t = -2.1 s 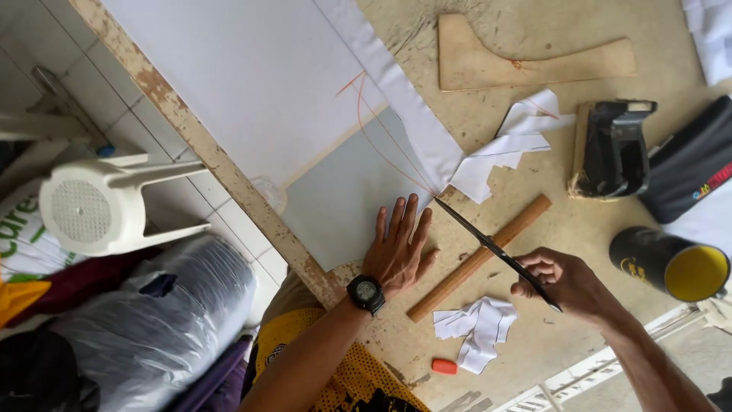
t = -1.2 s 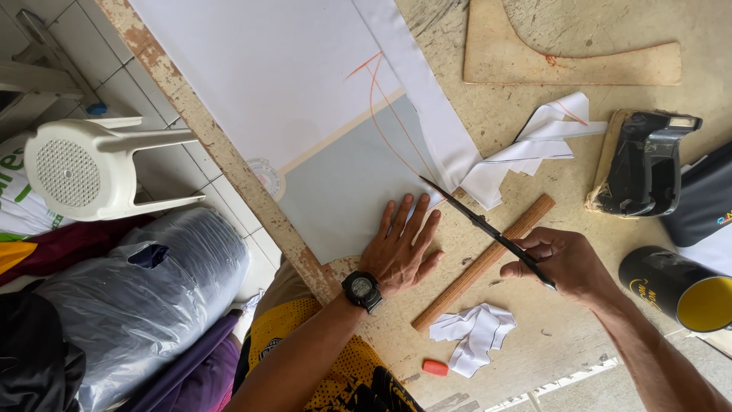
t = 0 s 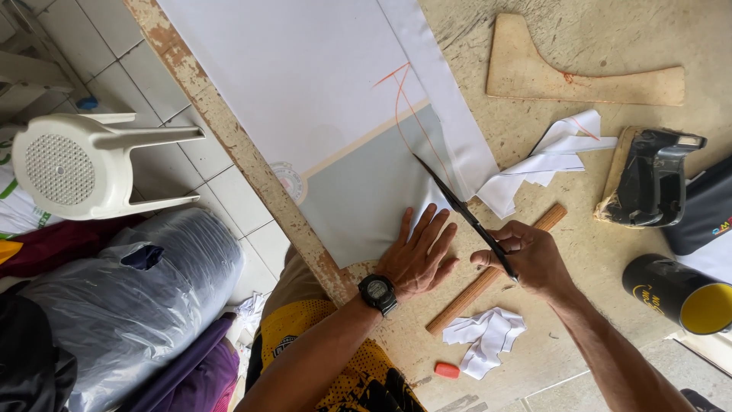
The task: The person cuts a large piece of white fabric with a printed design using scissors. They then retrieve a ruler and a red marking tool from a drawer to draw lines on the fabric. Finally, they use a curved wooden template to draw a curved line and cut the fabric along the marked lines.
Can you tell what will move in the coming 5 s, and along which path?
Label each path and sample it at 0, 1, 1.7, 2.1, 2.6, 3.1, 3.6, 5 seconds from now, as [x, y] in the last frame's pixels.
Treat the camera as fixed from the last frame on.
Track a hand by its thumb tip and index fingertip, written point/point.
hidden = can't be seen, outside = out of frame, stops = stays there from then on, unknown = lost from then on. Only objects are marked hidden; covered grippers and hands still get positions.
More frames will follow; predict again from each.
black tailor's scissors: [461, 208] [430, 183] [414, 172] [402, 164] [393, 150] [387, 136] [385, 117] [399, 77]
left hand: [457, 258]/[457, 225] [441, 302]/[435, 290] [365, 238]/[377, 224] [356, 219]/[368, 202] [345, 192]/[359, 178] [318, 147]/[329, 136] [292, 112]/[305, 102] [285, 76]/[301, 66]
right hand: [472, 259]/[487, 242] [425, 232]/[442, 226] [404, 222]/[425, 217] [383, 210]/[406, 208] [366, 192]/[389, 197] [353, 169]/[375, 181] [349, 141]/[370, 163] [365, 90]/[378, 126]

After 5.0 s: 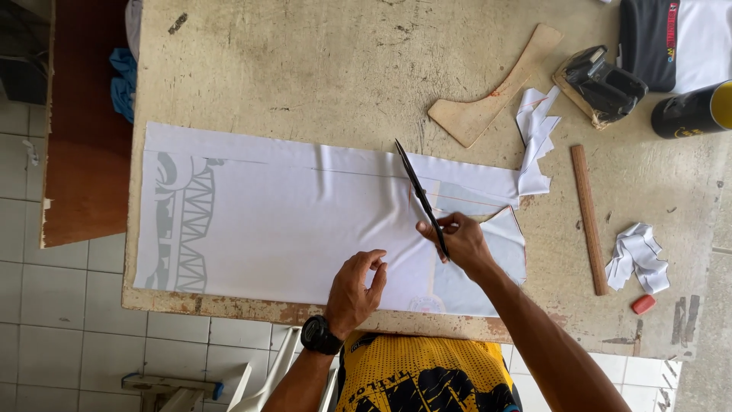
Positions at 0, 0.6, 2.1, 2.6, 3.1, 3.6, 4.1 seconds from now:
black tailor's scissors: [422, 197] [634, 293] outside [561, 243] [487, 207] [463, 184] [453, 182]
curved white fabric offcut: [469, 183] [510, 173] hidden hidden hidden hidden hidden
left hand: [383, 267]/[385, 254] [491, 158]/[515, 135] [577, 256]/[593, 249] [501, 289]/[511, 269] [388, 204]/[388, 187] [405, 167]/[385, 147] [405, 166]/[387, 145]
right hand: [419, 225]/[437, 228] [636, 345]/[630, 327] outside [566, 297]/[575, 269] [514, 239]/[518, 224] [497, 206]/[491, 195] [485, 204]/[483, 188]

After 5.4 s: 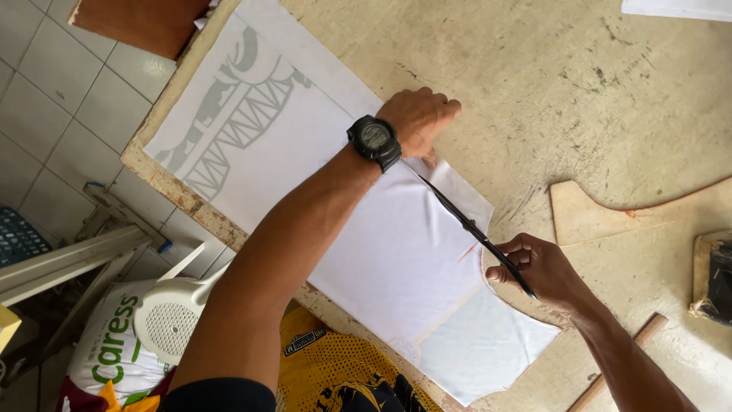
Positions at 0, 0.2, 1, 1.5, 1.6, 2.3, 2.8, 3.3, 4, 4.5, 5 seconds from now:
black tailor's scissors: [471, 228] [458, 215] [431, 186] [409, 168] [408, 167] [374, 141] [349, 117] [325, 97] [290, 61] [317, 98] outside
long narrow white fabric strip: hidden hidden hidden hidden hidden hidden hidden hidden [323, 63] [364, 54] [454, 148]
left hand: [431, 167]/[445, 121] [427, 169]/[443, 122] [429, 173]/[448, 119] [389, 136]/[403, 67] [389, 135]/[402, 68] [376, 128]/[395, 70] [344, 88]/[360, 14] [307, 56]/outside [306, 59]/outside outside [446, 160]/[462, 146]
right hand: [484, 277]/[496, 256] [470, 260]/[482, 241] [443, 229]/[456, 212] [422, 214]/[436, 200] [423, 214]/[435, 203] [379, 188]/[401, 172] [358, 163]/[374, 152] [328, 136]/[347, 129] [297, 104]/[318, 94] [315, 147]/[353, 133] outside

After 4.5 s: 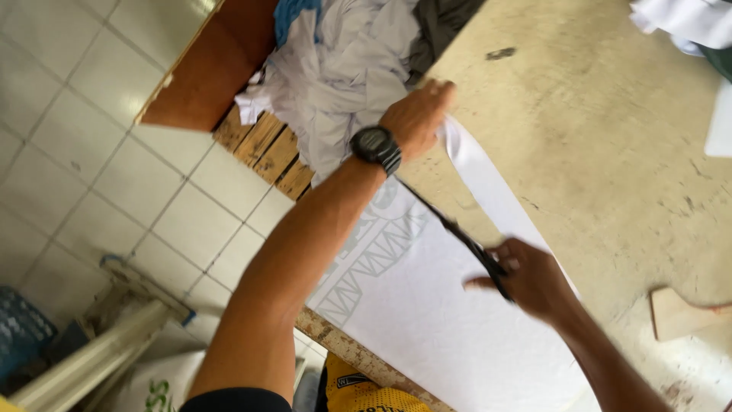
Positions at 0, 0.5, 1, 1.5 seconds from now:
black tailor's scissors: [454, 230] outside outside outside
long narrow white fabric strip: [486, 183] [571, 264] outside hidden
left hand: [440, 127]/[454, 88] [563, 274]/[577, 261] outside outside
right hand: [465, 282]/[493, 262] outside outside outside

